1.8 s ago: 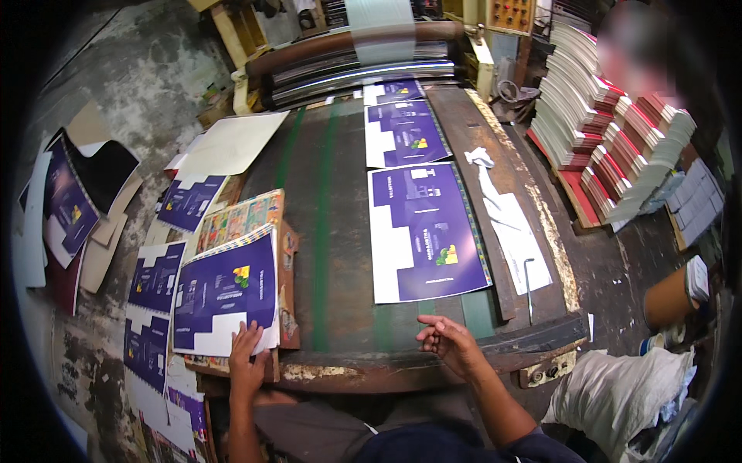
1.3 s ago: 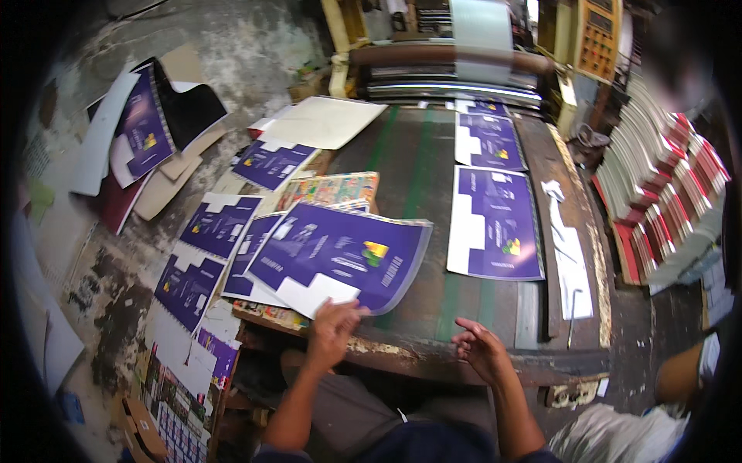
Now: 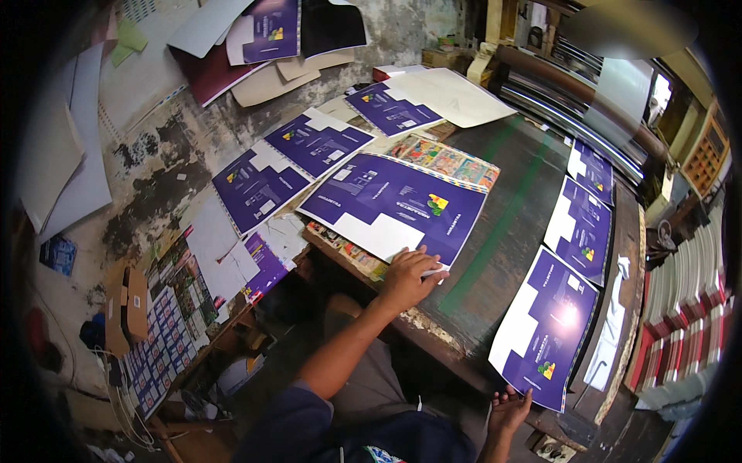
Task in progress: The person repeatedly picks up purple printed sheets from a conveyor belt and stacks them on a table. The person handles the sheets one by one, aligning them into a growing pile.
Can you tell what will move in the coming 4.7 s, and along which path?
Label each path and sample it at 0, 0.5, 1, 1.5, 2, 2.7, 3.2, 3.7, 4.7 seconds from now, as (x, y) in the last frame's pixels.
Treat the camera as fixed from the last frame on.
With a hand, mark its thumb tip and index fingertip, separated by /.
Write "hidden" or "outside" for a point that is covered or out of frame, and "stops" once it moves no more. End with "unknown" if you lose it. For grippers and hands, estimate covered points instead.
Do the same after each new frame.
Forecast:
purple printed sheet: (545, 328) (548, 314) (603, 172) stops
purple printed sheet: (397, 208) (393, 207) (537, 331) (527, 367) (531, 375) (536, 369) (545, 348) (555, 329) (599, 245)
purple printed sheet: hidden hidden (418, 218) (418, 218) (418, 218) (425, 225) (424, 224) (424, 223) (495, 263)
left hand: (442, 275)/(438, 263) (433, 256)/(438, 254) (455, 382)/(473, 355) (424, 296)/(428, 250) (430, 288)/(434, 267) (430, 273)/(428, 268) (432, 285)/(427, 274) (432, 288)/(428, 275) (450, 342)/(458, 334)
right hand: (534, 391)/(519, 386) (536, 385)/(534, 379) (504, 386)/(498, 384) (480, 427)/(468, 425) (481, 436)/(468, 433) (490, 426)/(472, 423) (510, 406)/(491, 398) (515, 398)/(518, 391) (516, 374)/(510, 361)

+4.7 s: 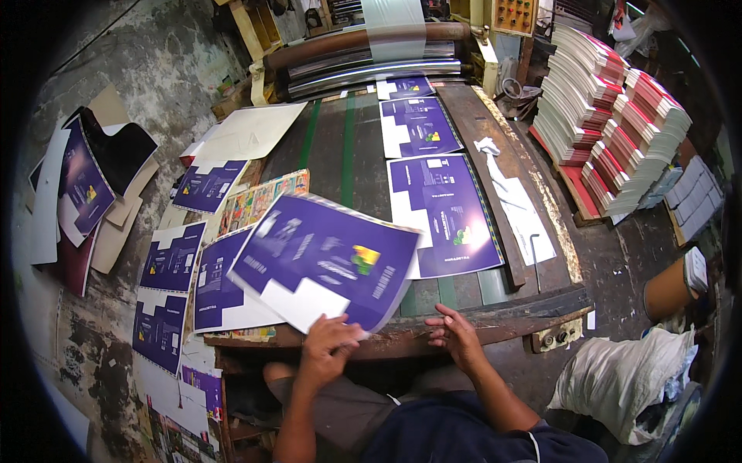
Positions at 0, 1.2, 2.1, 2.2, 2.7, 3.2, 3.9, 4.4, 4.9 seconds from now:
purple printed sheet: (443, 214) (443, 214) (443, 214) (443, 214) (432, 134) (426, 110) stops
purple printed sheet: (325, 262) (459, 302) (476, 233) (480, 217) (482, 171) (472, 167) (448, 182) stops
purple printed sheet: (223, 284) (223, 284) (223, 284) (223, 284) (223, 284) (223, 284) (254, 267) (407, 274) (468, 300)
left hand: (356, 343)/(357, 333) (307, 301)/(306, 290) (373, 197)/(363, 202) (380, 184)/(369, 195) (400, 162)/(380, 165) (350, 223)/(332, 195) (269, 304)/(284, 300) (391, 368)/(383, 334) (338, 325)/(310, 292)
right hand: (449, 318)/(438, 310) (476, 374)/(465, 377) (471, 335)/(466, 330) (469, 334)/(465, 327) (468, 321)/(469, 314) (469, 298)/(481, 292) (442, 308)/(433, 300) (446, 329)/(439, 334) (474, 370)/(463, 374)

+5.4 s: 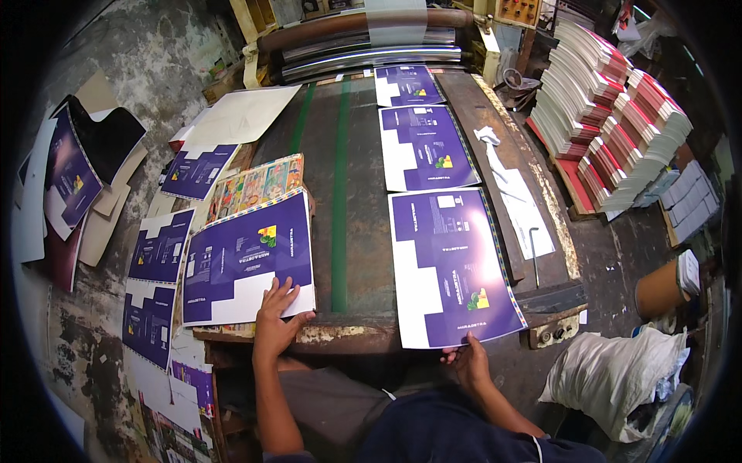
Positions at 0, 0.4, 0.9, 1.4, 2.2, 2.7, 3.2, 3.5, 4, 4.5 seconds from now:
purple printed sheet: (452, 266) (450, 251) (431, 132) stops
purple printed sheet: (248, 262) (252, 263) (260, 259) (259, 261) (251, 266) (314, 252) (447, 272) (451, 257) (449, 230) (446, 202)
purple printed sheet: hidden hidden hidden hidden hidden (248, 264) (248, 264) (248, 264) (264, 248) (347, 254)
left hand: (313, 317)/(297, 289) (301, 305)/(295, 292) (277, 293)/(279, 284) (279, 291)/(282, 284) (307, 302)/(298, 294) (346, 332)/(357, 318) (326, 317)/(297, 279) (305, 305)/(297, 287) (291, 301)/(289, 288) (344, 348)/(359, 334)
right hand: (471, 333)/(454, 338) (476, 327)/(474, 318) (500, 316)/(502, 303) (568, 325)/(571, 331) (572, 328)/(575, 332) (441, 294)/(432, 291) (453, 338)/(446, 342) (462, 318)/(448, 327) (440, 286)/(439, 285) (425, 297)/(415, 294)

